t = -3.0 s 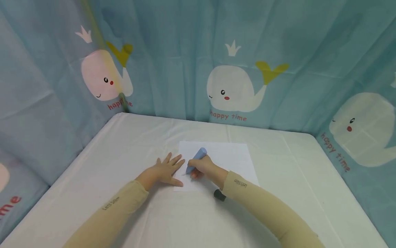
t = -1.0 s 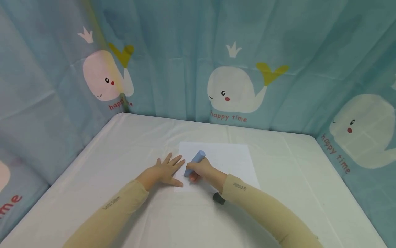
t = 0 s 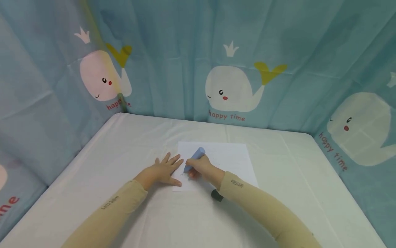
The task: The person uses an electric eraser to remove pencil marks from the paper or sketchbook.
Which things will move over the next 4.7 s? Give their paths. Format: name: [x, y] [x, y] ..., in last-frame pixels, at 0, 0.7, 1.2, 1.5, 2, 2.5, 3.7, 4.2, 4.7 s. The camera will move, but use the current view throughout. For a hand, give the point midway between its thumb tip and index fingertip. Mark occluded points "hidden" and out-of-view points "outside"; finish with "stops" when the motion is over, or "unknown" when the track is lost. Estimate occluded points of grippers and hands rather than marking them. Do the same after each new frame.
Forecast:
light blue electric eraser: [194, 160] [194, 160] [194, 159] [194, 159] [192, 161] [193, 160] [202, 158] [256, 155] [267, 166]
right hand: [184, 166] [184, 165] [183, 166] [183, 164] [182, 166] [182, 165] [191, 162] [246, 155] [267, 163]

